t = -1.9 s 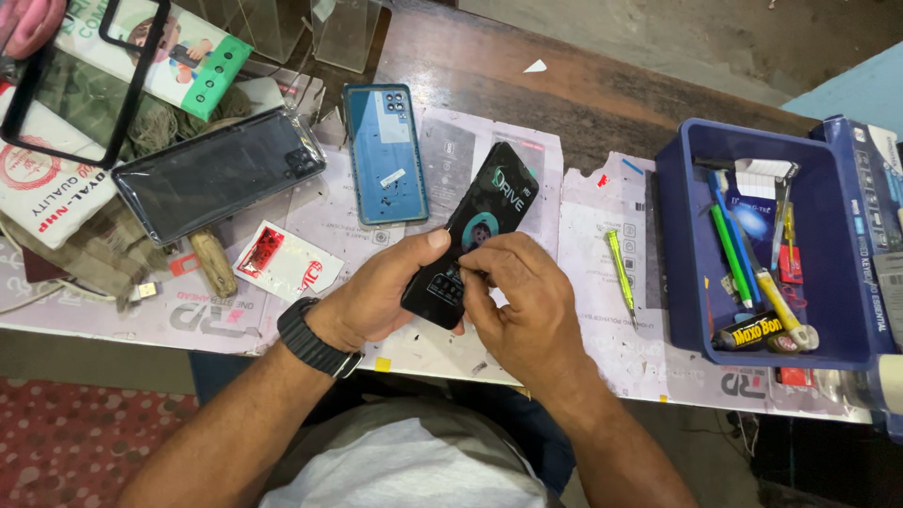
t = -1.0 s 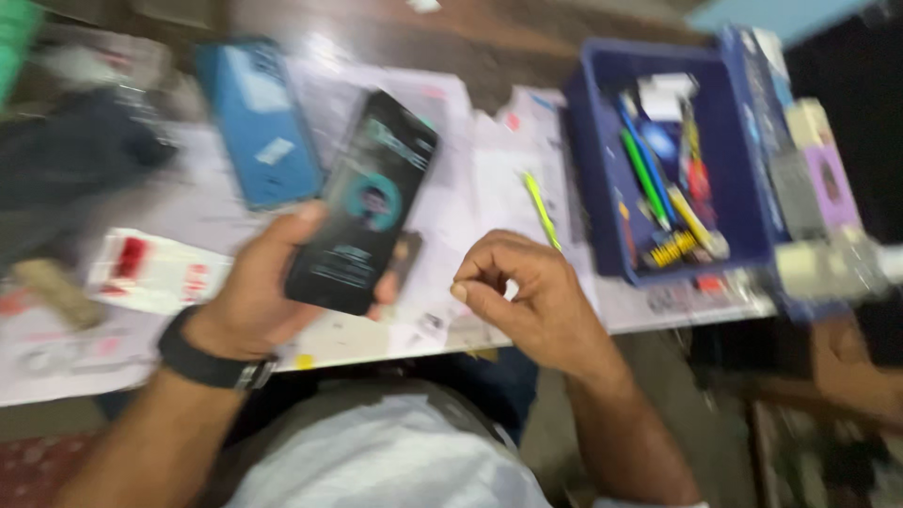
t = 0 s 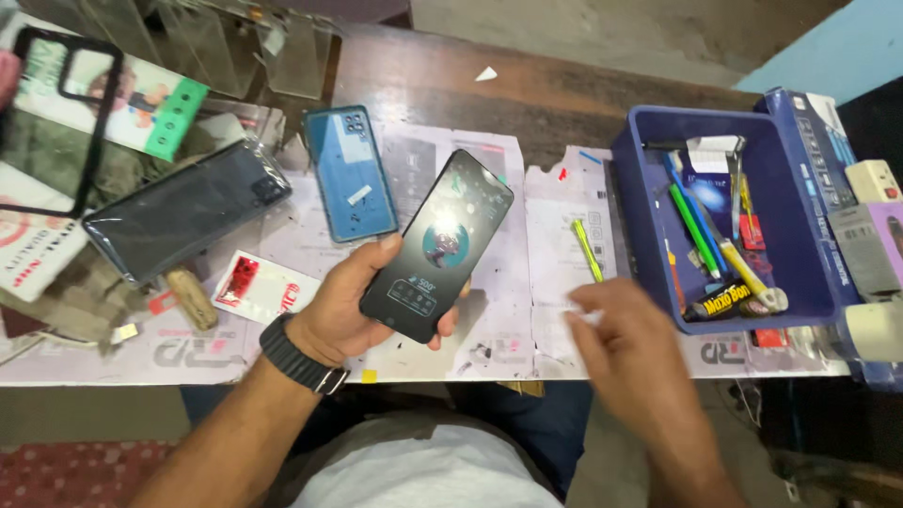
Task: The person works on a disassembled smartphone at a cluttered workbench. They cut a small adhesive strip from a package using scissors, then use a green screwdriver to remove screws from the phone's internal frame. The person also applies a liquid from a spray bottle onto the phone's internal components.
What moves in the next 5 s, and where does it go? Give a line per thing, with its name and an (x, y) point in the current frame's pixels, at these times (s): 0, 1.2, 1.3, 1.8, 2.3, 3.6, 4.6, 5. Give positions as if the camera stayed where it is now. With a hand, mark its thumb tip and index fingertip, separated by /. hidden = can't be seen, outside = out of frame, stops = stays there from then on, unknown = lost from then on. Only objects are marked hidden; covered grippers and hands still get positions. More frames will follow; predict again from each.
opened black smartphone: (439, 246) (461, 277) (458, 277) (454, 269) (447, 278) (455, 243) (465, 250) (469, 250)
green precision screwdriver: (587, 251) (587, 251) (587, 251) hidden hidden (483, 248) (495, 265) hidden
black motherboard cover plate: hidden (478, 244) (475, 244) (468, 238) (485, 214) stops
left hand: (389, 230)/(456, 260) (465, 333)/(441, 255) (464, 332)/(441, 254) (466, 321)/(436, 252) (438, 333)/(420, 255) (404, 291)/(408, 280) (405, 304)/(411, 286) (407, 303)/(415, 282)
right hand: (567, 318)/(577, 299) (526, 296)/(540, 280) (524, 292)/(538, 275) (519, 273)/(531, 254) (583, 262)/(581, 234) (492, 263)/(507, 224) (499, 288)/(527, 250) (575, 300)/(587, 276)

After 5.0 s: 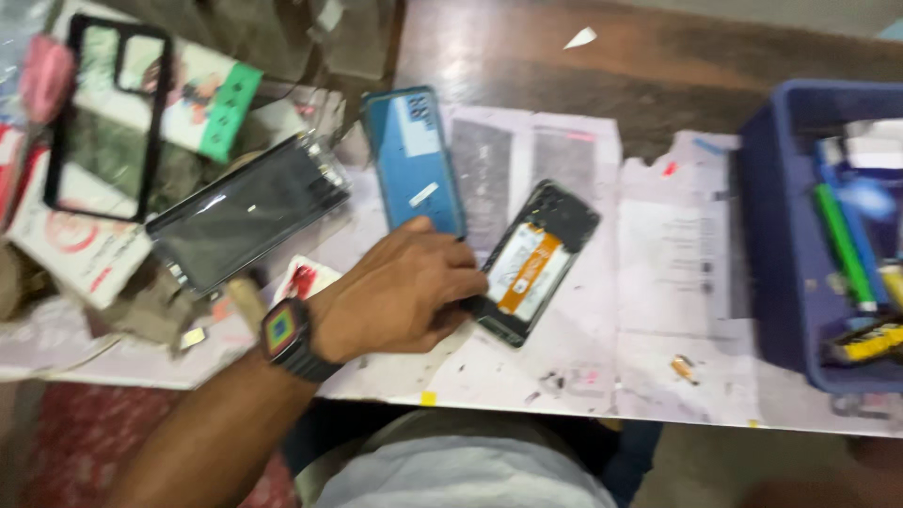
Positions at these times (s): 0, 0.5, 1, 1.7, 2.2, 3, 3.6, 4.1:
opened black smartphone: (535, 262) (529, 253) (541, 262) (523, 248) (523, 265) (523, 253) stops
green precision screwdriver: hidden hidden hidden hidden hidden (572, 314) (555, 323) (554, 323)
left hand: (462, 322)/(471, 300) (455, 311)/(472, 287) (462, 322)/(483, 297) (454, 301)/(466, 284) (451, 321)/(459, 305) (459, 320)/(472, 300) (459, 311)/(472, 294) (461, 312)/(469, 299)
right hand: (662, 315)/(679, 287) (683, 333)/(690, 311) (682, 335)/(681, 318) (692, 351)/(677, 339) (762, 362)/(716, 349) (559, 329)/(597, 278) (537, 332)/(571, 308) (537, 334)/(576, 302)

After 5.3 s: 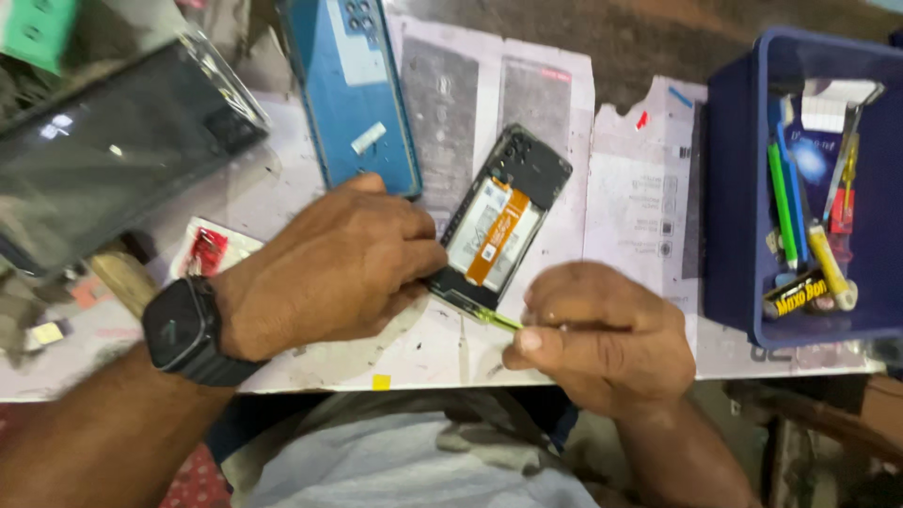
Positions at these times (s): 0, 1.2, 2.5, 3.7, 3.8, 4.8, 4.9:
green precision screwdriver: (501, 322) (487, 317) (500, 310) (495, 311) (497, 310) (513, 298) (524, 294)
right hand: (503, 356)/(521, 339) (501, 344)/(504, 331) (512, 320)/(510, 311) (503, 331)/(505, 326) (504, 327)/(508, 316) (536, 299)/(554, 281) (539, 297)/(554, 273)

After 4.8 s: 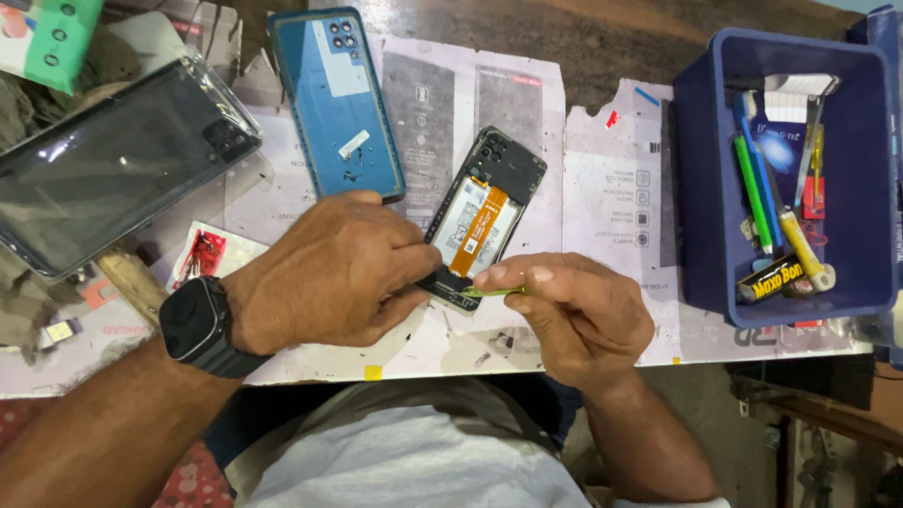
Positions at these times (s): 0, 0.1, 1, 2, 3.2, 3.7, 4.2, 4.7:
green precision screwdriver: (497, 291) (507, 287) (437, 316) (444, 314) (455, 318) (472, 317) (488, 294) (558, 275)
narrow black speaker cover: (450, 288) (450, 288) (450, 288) (450, 288) (428, 287) (430, 268) (426, 250) (418, 229)
left hand: (417, 302)/(414, 279) (413, 295)/(410, 277) (403, 287)/(406, 281) (407, 291)/(418, 279) (414, 304)/(418, 282) (429, 307)/(441, 251) (415, 279)/(411, 236) (401, 253)/(402, 203)
right hand: (519, 292)/(533, 272) (523, 290)/(534, 264) (459, 311)/(445, 281) (460, 316)/(446, 266) (469, 312)/(450, 276) (471, 305)/(467, 285) (474, 278)/(478, 267) (519, 273)/(528, 253)

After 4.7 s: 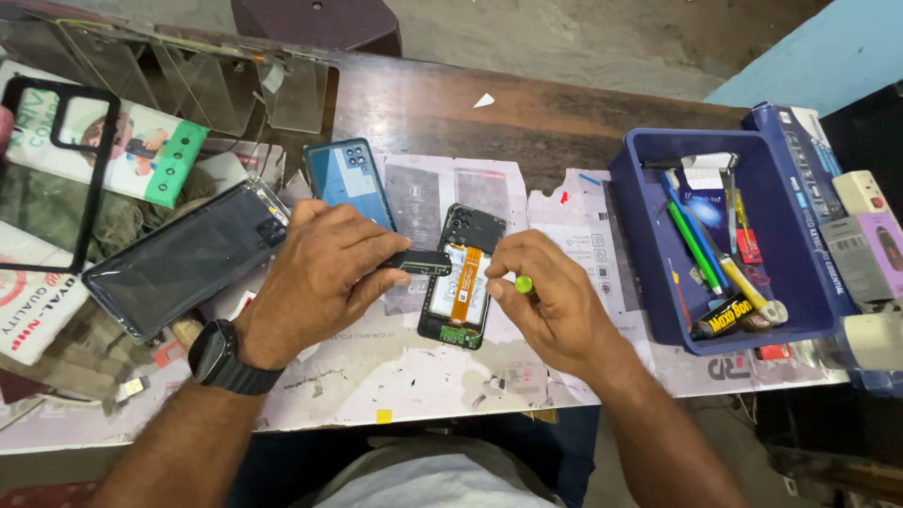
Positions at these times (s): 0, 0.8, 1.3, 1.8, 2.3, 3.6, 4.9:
green precision screwdriver: (519, 284) (548, 297) (565, 282) (590, 268) (512, 225) (497, 245) (561, 208)
narrow black speaker cover: (416, 262) (357, 195) (355, 194) (358, 189) (349, 195) stops
left hand: (406, 283)/(403, 247) (354, 210)/(344, 191) (342, 207)/(337, 191) (363, 214)/(354, 173) (450, 283)/(429, 265) (452, 287)/(429, 270) (465, 245)/(472, 202)
right hand: (492, 287)/(494, 271) (522, 289)/(520, 282) (572, 263)/(546, 263) (611, 246)/(571, 247) (496, 247)/(500, 216) (481, 245)/(484, 212) (542, 215)/(546, 213)

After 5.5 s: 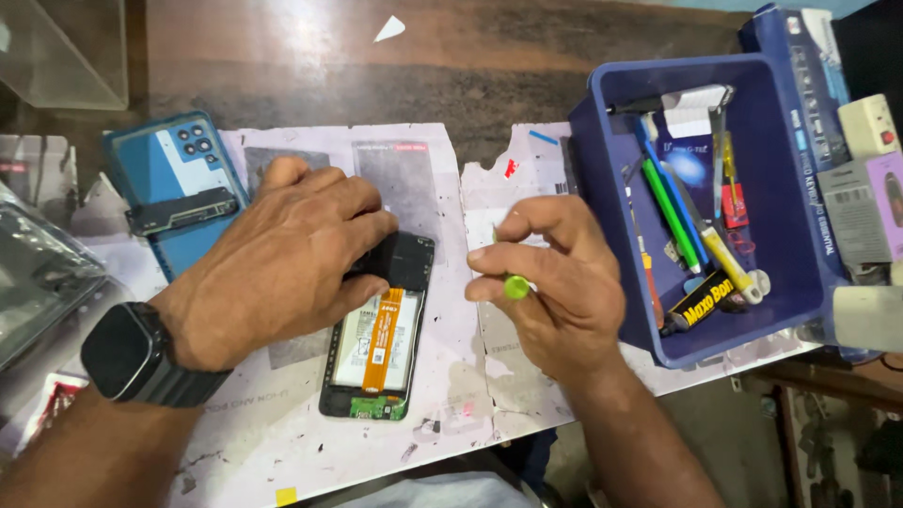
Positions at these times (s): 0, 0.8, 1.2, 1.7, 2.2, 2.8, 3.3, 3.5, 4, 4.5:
green precision screwdriver: (515, 288) (509, 243) (503, 245) (511, 240) (518, 238) (522, 235) (525, 230) (527, 229) (528, 231) (531, 245)
black motherboard cover plate: (397, 260) (397, 260) (397, 260) (397, 260) (397, 260) (397, 260) (409, 259) (407, 260) (332, 166) (175, 193)
left hand: (381, 292)/(392, 226) (377, 300)/(389, 240) (382, 298)/(392, 235) (379, 294)/(391, 230) (383, 289)/(397, 224) (383, 288)/(393, 224) (377, 291)/(397, 229) (382, 259)/(395, 237) (283, 140)/(299, 139) (141, 148)/(151, 148)
right hand: (460, 293)/(482, 257) (506, 250)/(566, 214) (500, 251)/(554, 214) (508, 246)/(560, 216) (512, 243)/(569, 210) (509, 242)/(569, 206) (506, 240)/(544, 193) (508, 233)/(550, 189) (516, 227)/(558, 192) (525, 234)/(568, 200)

